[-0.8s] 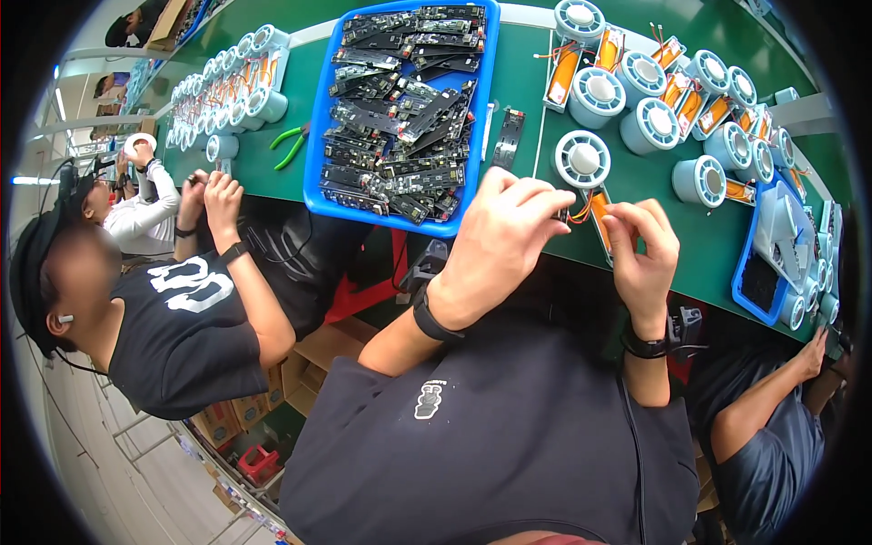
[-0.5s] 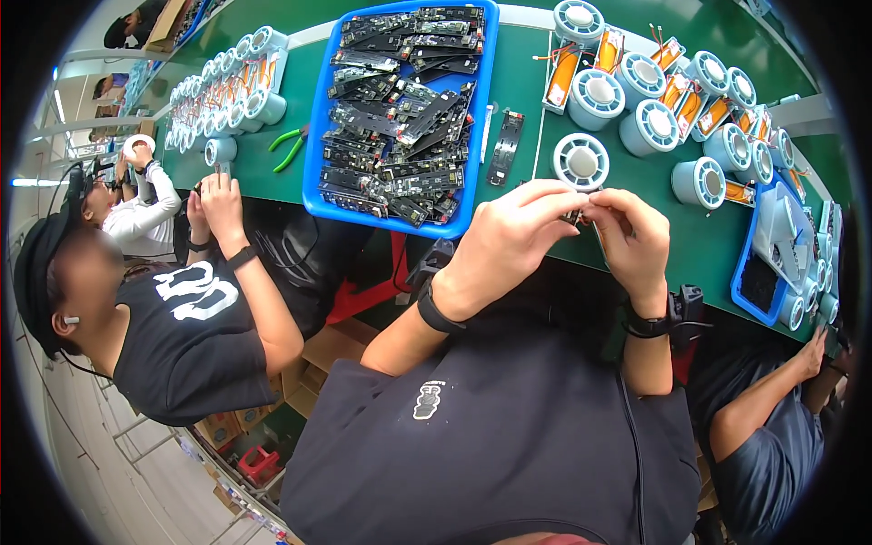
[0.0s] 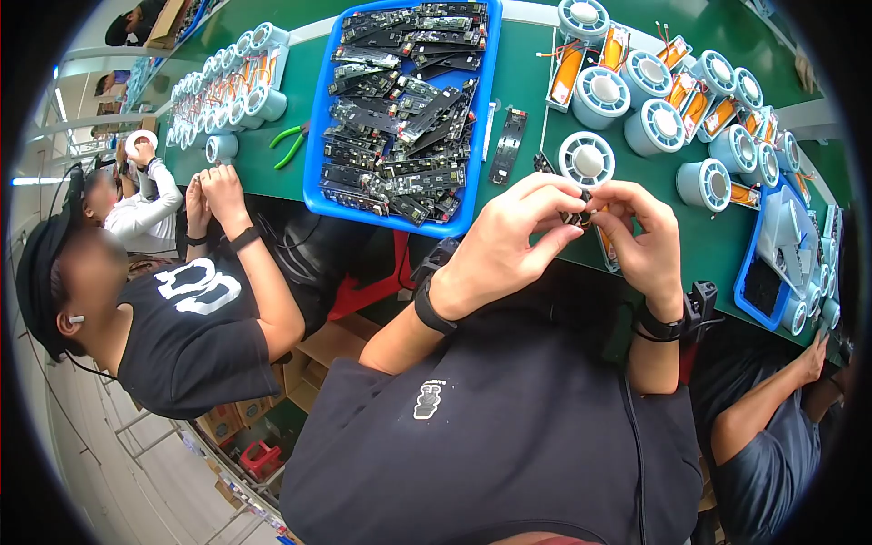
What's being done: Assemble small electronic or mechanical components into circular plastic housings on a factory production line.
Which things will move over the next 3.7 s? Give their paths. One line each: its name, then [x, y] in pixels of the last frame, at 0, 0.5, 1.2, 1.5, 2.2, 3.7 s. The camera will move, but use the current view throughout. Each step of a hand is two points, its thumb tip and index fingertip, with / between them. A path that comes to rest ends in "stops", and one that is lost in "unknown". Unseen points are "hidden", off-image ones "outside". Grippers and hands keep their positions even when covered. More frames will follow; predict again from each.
black circuit board: [561, 195] [575, 216] [575, 214] [572, 208] [570, 214] [545, 197]
left hand: [570, 232]/[579, 208] [573, 238]/[582, 209] [577, 240]/[580, 196] [571, 228]/[570, 193] [569, 230]/[576, 199] [565, 211]/[561, 193]
right hand: [595, 215]/[591, 196] [599, 204]/[598, 197] [593, 211]/[596, 197] [595, 214]/[596, 207] [598, 203]/[605, 197] [630, 226]/[653, 219]

